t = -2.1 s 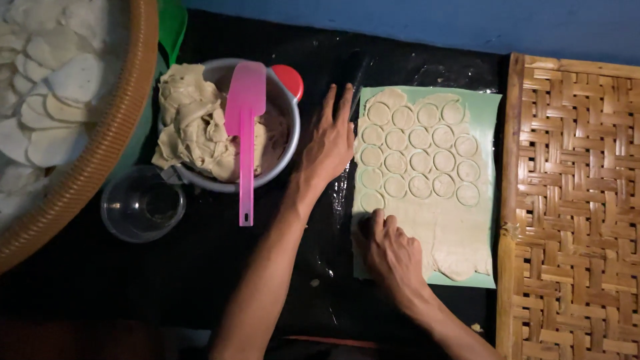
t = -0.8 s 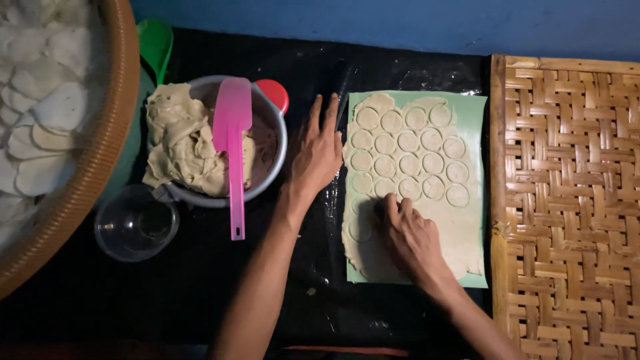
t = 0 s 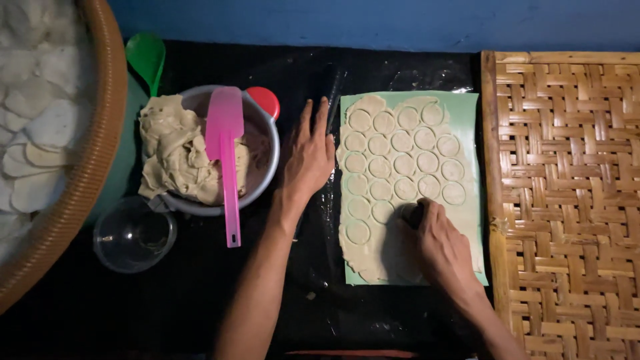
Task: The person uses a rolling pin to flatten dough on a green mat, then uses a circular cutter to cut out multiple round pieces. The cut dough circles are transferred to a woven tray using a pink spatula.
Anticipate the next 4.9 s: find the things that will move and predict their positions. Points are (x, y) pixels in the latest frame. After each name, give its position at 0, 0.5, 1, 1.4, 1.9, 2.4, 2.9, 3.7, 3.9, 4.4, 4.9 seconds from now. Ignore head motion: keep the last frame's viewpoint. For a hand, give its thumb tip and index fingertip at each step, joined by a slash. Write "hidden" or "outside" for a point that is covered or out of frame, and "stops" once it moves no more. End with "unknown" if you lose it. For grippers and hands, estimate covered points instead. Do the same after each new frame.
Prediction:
black round dough cutter: (413, 215) (401, 212) (437, 212) (432, 213) (428, 212) (467, 229) (454, 222) (386, 241) (381, 238) (375, 237) (405, 239)
right hand: (410, 221)/(426, 203) (404, 223)/(413, 201) (425, 216)/(451, 203) (423, 218)/(445, 207) (416, 210)/(442, 210) (452, 234)/(481, 220) (442, 226)/(468, 223) (381, 250)/(397, 231) (376, 247)/(394, 236) (374, 245)/(390, 235) (391, 243)/(415, 236)

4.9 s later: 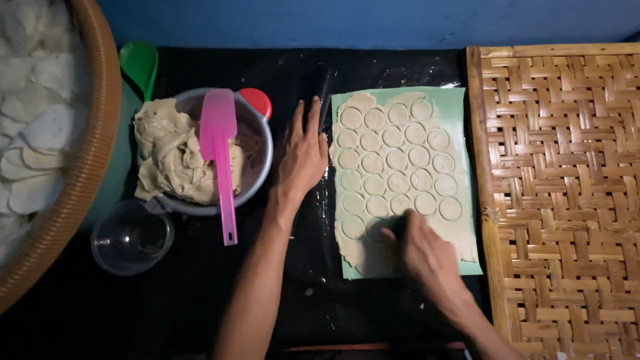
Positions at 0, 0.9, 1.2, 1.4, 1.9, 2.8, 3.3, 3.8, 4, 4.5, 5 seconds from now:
black round dough cutter: (400, 227) (397, 226) (429, 228) (433, 233) (425, 233) (459, 237) (448, 233) (429, 303) (427, 293) (443, 243) (435, 219)
green mat with flattened dough: (404, 183) (404, 183) (404, 183) (404, 183) (404, 183) (404, 183) (404, 183) (404, 183) (404, 183) (393, 157) (389, 157)
left hand: (323, 135)/(314, 97) (324, 135)/(315, 97) (325, 135)/(316, 97) (326, 136)/(317, 98) (327, 138)/(318, 99) (326, 138)/(319, 100) (326, 140)/(319, 102) (332, 139)/(330, 109) (342, 153)/(342, 123) (353, 256)/(339, 254) (355, 261)/(344, 264)
right hand: (386, 232)/(409, 224) (396, 232)/(413, 225) (415, 231)/(441, 227) (420, 237)/(447, 227) (435, 243)/(439, 221) (446, 245)/(472, 231) (436, 237)/(465, 231) (431, 313)/(448, 287) (421, 305)/(438, 279) (429, 250)/(450, 239) (436, 229)/(449, 218)

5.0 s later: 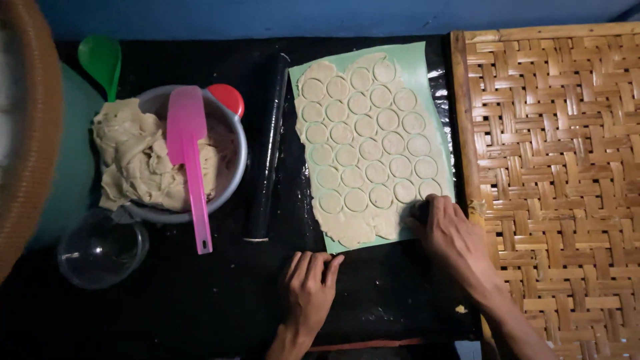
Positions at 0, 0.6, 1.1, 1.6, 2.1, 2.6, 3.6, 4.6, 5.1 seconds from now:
black round dough cutter: (421, 211) (420, 212) (453, 206) (395, 218) (392, 218) (388, 222) (368, 223) (342, 225) (354, 223)
right hand: (422, 222)/(436, 209) (414, 219)/(435, 205) (441, 213)/(455, 197) (394, 226)/(408, 205) (397, 230)/(409, 210) (380, 230)/(401, 216) (365, 235)/(380, 214) (345, 238)/(353, 218) (346, 229)/(369, 219)

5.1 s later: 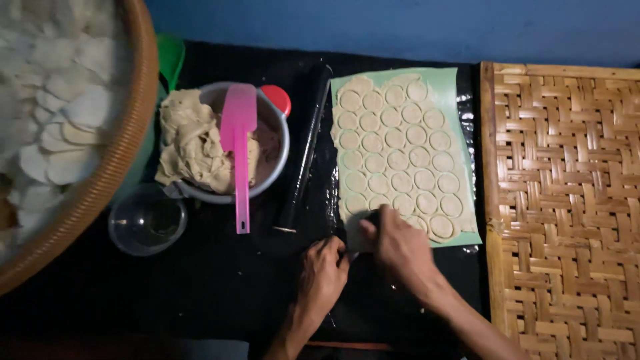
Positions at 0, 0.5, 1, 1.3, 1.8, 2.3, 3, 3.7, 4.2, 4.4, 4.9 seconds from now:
black round dough cutter: (373, 220) (522, 185) (527, 189) stops
pink spatula: (240, 147) (229, 129) (302, 202) (343, 266) (344, 269) (329, 262) (339, 245) (330, 221) (325, 205) (321, 196) (328, 186)
left hand: (349, 255)/(342, 252) (256, 177)/(234, 166) (299, 265)/(285, 240) (330, 312)/(328, 303) (330, 321)/(319, 305) (322, 315)/(310, 299) (329, 295)/(320, 285) (319, 267)/(309, 262) (319, 250)/(310, 246) (316, 242)/(306, 243) (321, 225)/(312, 230)
right hand: (365, 225)/(387, 219) (505, 185)/(533, 173) (472, 234)/(494, 231) (392, 281)/(390, 270) (388, 275)/(385, 264) (369, 263)/(359, 253) (364, 262)/(354, 254) stops

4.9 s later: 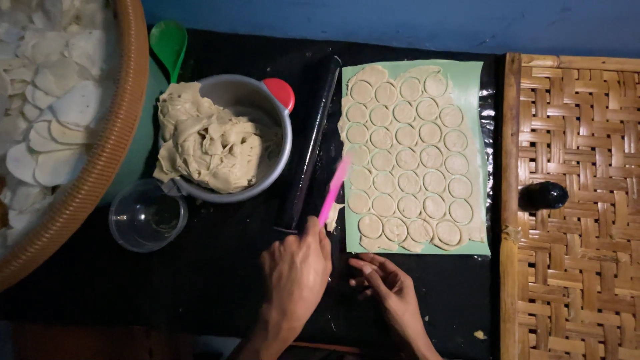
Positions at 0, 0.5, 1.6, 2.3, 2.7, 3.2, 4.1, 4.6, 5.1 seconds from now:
pink spatula: (334, 192) (339, 170) (340, 127) (325, 122) (315, 109) (320, 155) (308, 261) (316, 198) (238, 153)
black rolling pin: (309, 144) (309, 144) (309, 144) (312, 115) (301, 144) stops
strip of scrap dough: (333, 215) (333, 215) (333, 215) (337, 174) (337, 183) (337, 183) (328, 209) (328, 153) hidden
left hand: (325, 232)/(316, 237) (327, 209)/(319, 214) (334, 163)/(324, 169) (323, 156)/(315, 157) (309, 157)/(302, 147) (306, 185)/(303, 183) (301, 309)/(293, 292) (320, 247)/(311, 241) (240, 213)/(221, 189)

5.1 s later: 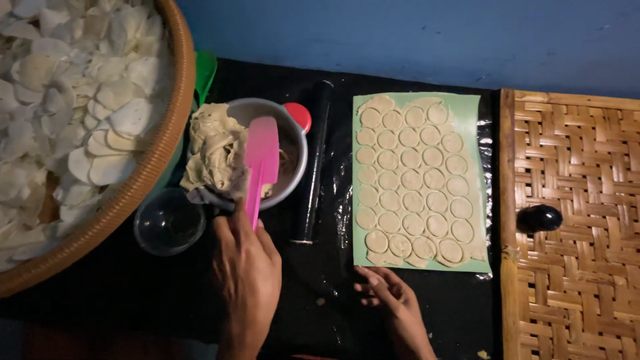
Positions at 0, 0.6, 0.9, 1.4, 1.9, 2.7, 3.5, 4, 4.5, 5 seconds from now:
pink spatula: (260, 168) (438, 210) (521, 241) (541, 180) (501, 62) (478, 181) (433, 184) (427, 183) (416, 176) (411, 178)
green mat with flattened dough: (419, 181) (419, 181) (411, 177) (420, 197) (418, 209) (429, 207) (430, 206) (433, 208) (430, 209) (427, 209)
left hand: (260, 223)/(244, 200) (379, 241)/(378, 239) (351, 136)/(346, 132) (356, 131)/(346, 146) (344, 169)/(351, 170) (354, 161)/(375, 153) (360, 162)/(377, 153) (365, 164)/(380, 153) (367, 166)/(381, 155) (363, 167)/(374, 156)
right hand: (376, 278)/(366, 266) (414, 260)/(404, 256) (481, 264)/(486, 254) (529, 216)/(558, 205) (487, 99)/(519, 90) (483, 218)/(486, 213) (441, 223)/(441, 213) (436, 221)/(441, 206) (434, 213)/(435, 201) (430, 211)/(429, 203)

